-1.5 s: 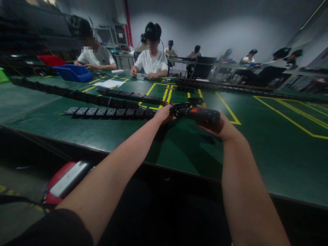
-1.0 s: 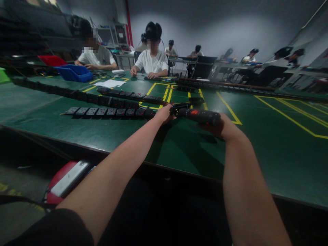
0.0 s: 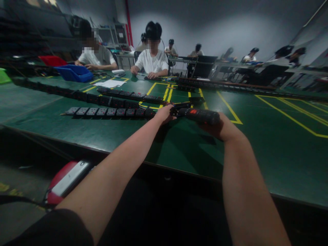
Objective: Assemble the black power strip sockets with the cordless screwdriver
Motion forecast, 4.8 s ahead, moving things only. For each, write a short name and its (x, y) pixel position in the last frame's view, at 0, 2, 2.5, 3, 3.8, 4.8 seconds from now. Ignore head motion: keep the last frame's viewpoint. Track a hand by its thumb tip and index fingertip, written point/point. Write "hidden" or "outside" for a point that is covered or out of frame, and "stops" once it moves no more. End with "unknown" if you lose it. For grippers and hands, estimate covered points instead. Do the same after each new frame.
black and orange cordless screwdriver: (199, 116) hidden (185, 100) (186, 100) stops

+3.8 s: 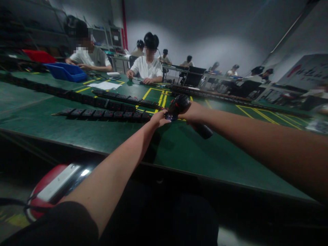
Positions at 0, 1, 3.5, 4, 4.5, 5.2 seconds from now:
right hand: (176, 117)/(174, 112) (185, 117)/(180, 112) unknown

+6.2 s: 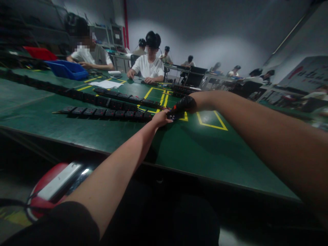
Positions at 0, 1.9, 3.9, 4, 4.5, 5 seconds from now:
black and orange cordless screwdriver: (184, 105) (191, 111) hidden (187, 117) (188, 123) (190, 126)
right hand: (189, 113)/(186, 112) (193, 121)/(189, 115) unknown

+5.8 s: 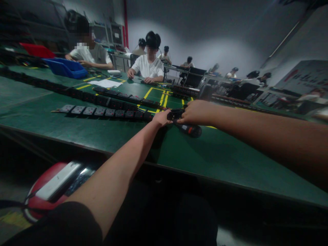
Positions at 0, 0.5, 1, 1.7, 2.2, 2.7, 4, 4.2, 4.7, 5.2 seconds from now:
black and orange cordless screwdriver: (190, 128) (190, 128) (186, 127) (194, 116) (194, 117) (193, 117) (190, 116) (190, 116) (189, 115) (187, 124)
right hand: (187, 121)/(181, 124) (189, 121)/(182, 124) (190, 125)/(179, 123) (184, 125)/(183, 121) (186, 128)/(186, 125) (185, 128)/(184, 124) (189, 127)/(184, 123) (190, 127)/(185, 123) (191, 127)/(186, 123) (189, 130)/(180, 120)

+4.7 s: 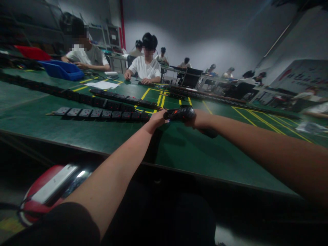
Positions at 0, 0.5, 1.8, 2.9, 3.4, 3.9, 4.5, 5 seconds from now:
black and orange cordless screwdriver: (186, 115) (184, 124) (186, 131) (186, 132) (185, 131) stops
right hand: (188, 127)/(183, 122) (186, 130)/(177, 120) (184, 123)/(178, 125) stops

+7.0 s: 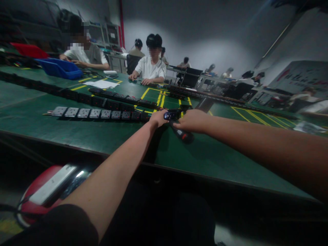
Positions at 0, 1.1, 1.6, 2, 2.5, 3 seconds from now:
right hand: (184, 125)/(176, 126) (189, 125)/(177, 126) (190, 123)/(177, 122) stops

